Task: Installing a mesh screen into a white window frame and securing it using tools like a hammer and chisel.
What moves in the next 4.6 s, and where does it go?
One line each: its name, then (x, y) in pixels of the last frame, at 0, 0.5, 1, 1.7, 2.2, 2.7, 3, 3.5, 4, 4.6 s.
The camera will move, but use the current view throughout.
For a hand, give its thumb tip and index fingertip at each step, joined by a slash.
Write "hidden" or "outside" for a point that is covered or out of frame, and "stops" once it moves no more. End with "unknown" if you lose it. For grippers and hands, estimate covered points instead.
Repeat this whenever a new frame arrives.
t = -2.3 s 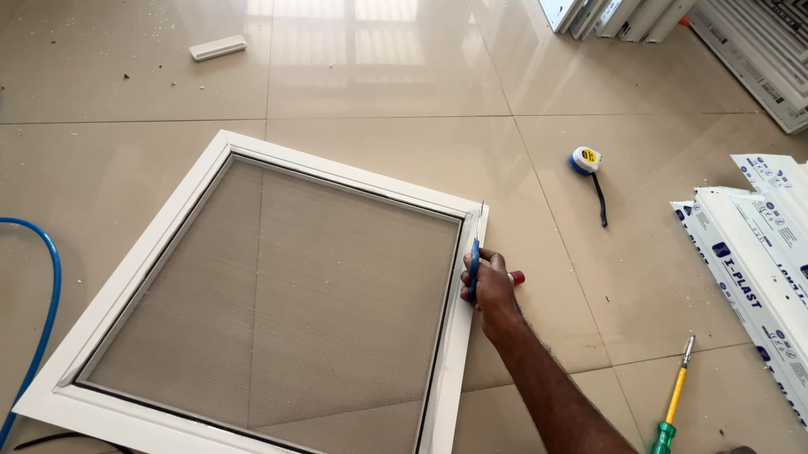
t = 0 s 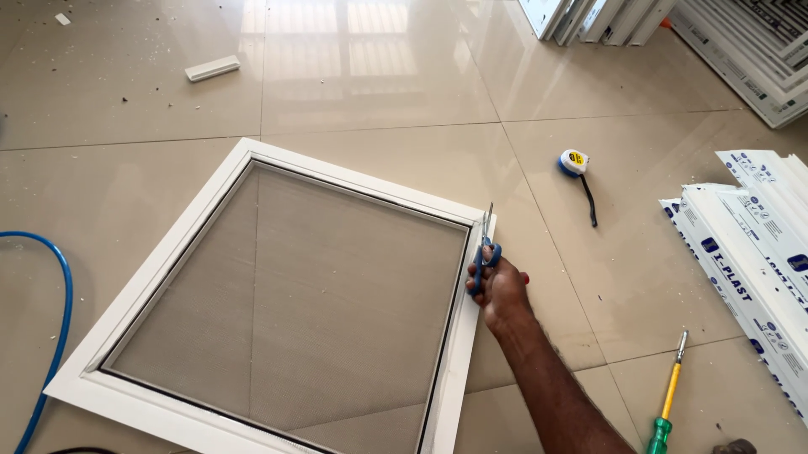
white window frame with mesh screen: (290, 306) (290, 306) (290, 306) (284, 309) (321, 275) (263, 294) (264, 283) (257, 287) (328, 297) (337, 311)
blue-handled scissors: (485, 250) (514, 294) (593, 409) stops
right hand: (490, 249)/(481, 260) (517, 283)/(517, 278) (505, 375)/(519, 335) (430, 413)/(380, 394) (329, 453)/(317, 432) (298, 405)/(320, 360) (394, 396)/(442, 332) (367, 440)/(418, 364) outside outside

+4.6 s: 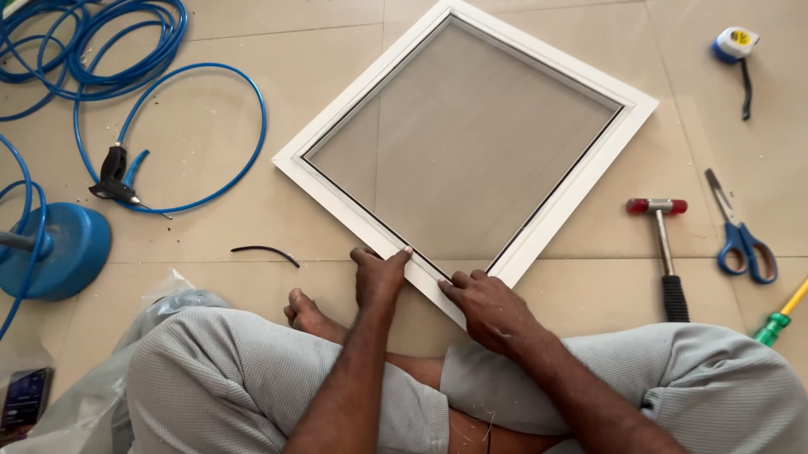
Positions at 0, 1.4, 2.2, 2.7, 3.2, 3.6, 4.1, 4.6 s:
white window frame with mesh screen: (462, 149) (471, 153) (475, 140) (458, 150) (462, 133) (459, 124) (446, 125) (440, 125)
red-tipped mallet with black grip: (667, 256) (667, 256) (667, 256) (667, 256) (641, 205) (371, 237) (313, 253) (354, 273)
left hand: (412, 246)/(371, 253) (419, 255)/(367, 250) (378, 227)/(351, 238) (391, 232)/(356, 236) (391, 215)/(350, 207) (388, 200)/(343, 187) (385, 202)/(331, 187) (378, 201)/(340, 191)
right hand: (470, 298)/(444, 279) (469, 281)/(468, 274) (437, 285)/(423, 264) (591, 238)/(603, 196) (673, 239)/(686, 211) (487, 286)/(476, 243) (457, 291)/(441, 244) (483, 316)/(466, 266)

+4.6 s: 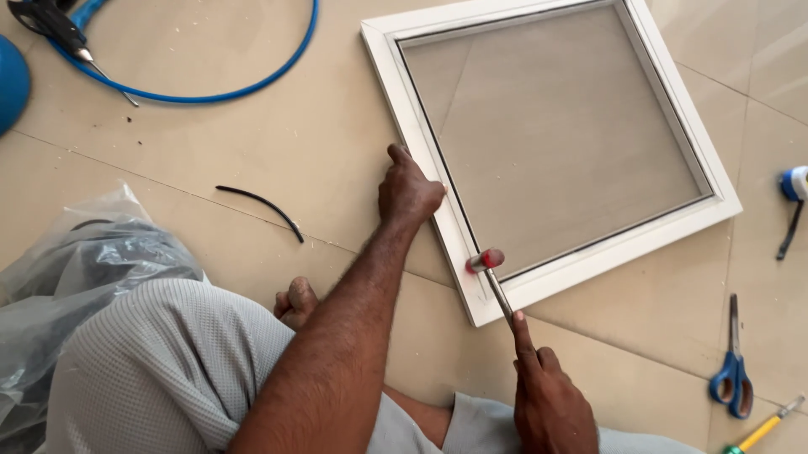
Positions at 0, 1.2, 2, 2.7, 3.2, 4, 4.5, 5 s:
white window frame with mesh screen: (549, 136) (552, 136) (564, 128) (567, 136) (570, 146) (556, 155) (552, 142) (561, 138)
red-tipped mallet with black grip: (505, 306) (539, 337) (479, 170) (475, 159) (450, 95) (571, 211) (540, 322) (543, 343)
left hand: (442, 186)/(401, 155) (440, 179)/(407, 156) (470, 229)/(428, 202) (469, 236)/(425, 205) (468, 240)/(425, 211) (465, 236)/(432, 205) (469, 197)/(431, 192) (469, 196)/(432, 189)
right hand: (520, 365)/(523, 304) (538, 378)/(543, 328) (481, 217)/(482, 174) (479, 212)/(481, 167) (459, 137)/(455, 99) (552, 262)/(560, 223) (554, 387)/(540, 329) (564, 409)/(548, 344)

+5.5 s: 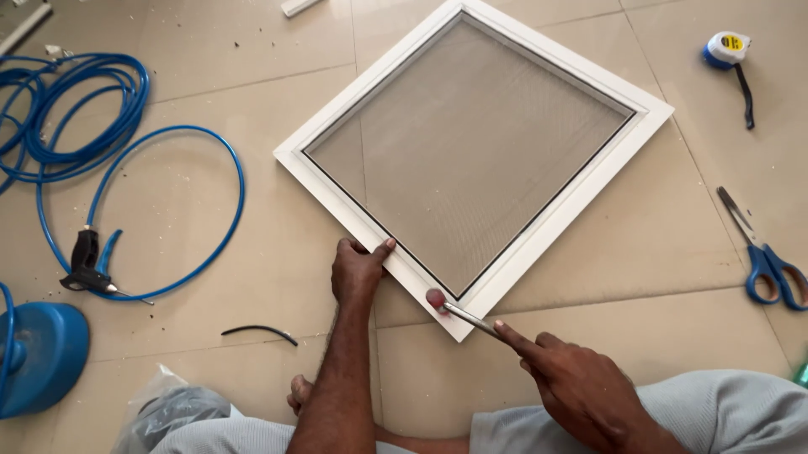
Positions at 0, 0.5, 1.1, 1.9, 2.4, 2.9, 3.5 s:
white window frame with mesh screen: (463, 145) (460, 150) (451, 160) stops
red-tipped mallet with black grip: (482, 327) (499, 355) (581, 265) (643, 244) outside outside hidden
left hand: (394, 241)/(366, 252) (392, 241)/(364, 252) (411, 271)/(357, 214) (413, 280)/(358, 229) (404, 300)/(372, 246) unknown
right hand: (528, 364)/(499, 315) (556, 389)/(519, 344) (605, 309)/(594, 275) (650, 278)/(653, 237) outside outside (563, 345)/(602, 297)

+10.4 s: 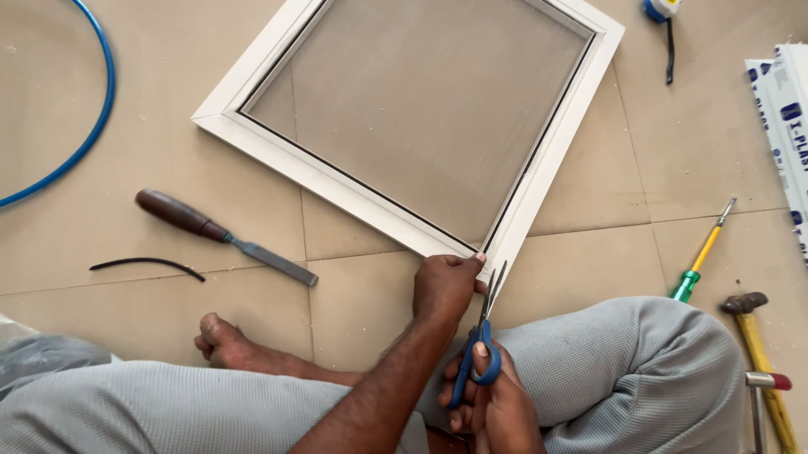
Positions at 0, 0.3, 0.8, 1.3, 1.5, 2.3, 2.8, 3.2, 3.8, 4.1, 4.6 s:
blue-handled scissors: (482, 330) (492, 314) (511, 302) (507, 295) (510, 293) (510, 292) (507, 292) (512, 297) (505, 291) stops
left hand: (481, 258)/(480, 278) (486, 261)/(486, 269) (499, 243)/(500, 253) (499, 240)/(497, 249) (499, 240)/(497, 248) (501, 239)/(499, 248) (502, 238)/(498, 247) (503, 236)/(502, 253) (505, 243)/(503, 253) stops
right hand: (483, 338)/(464, 344) (489, 323)/(472, 327) (516, 305)/(497, 316) (503, 300)/(491, 300) (503, 300)/(492, 301) (503, 304)/(497, 318) (500, 300)/(489, 301) (520, 307)/(503, 320) (498, 295)/(483, 301) (496, 288)/(483, 293) (494, 287)/(480, 294)

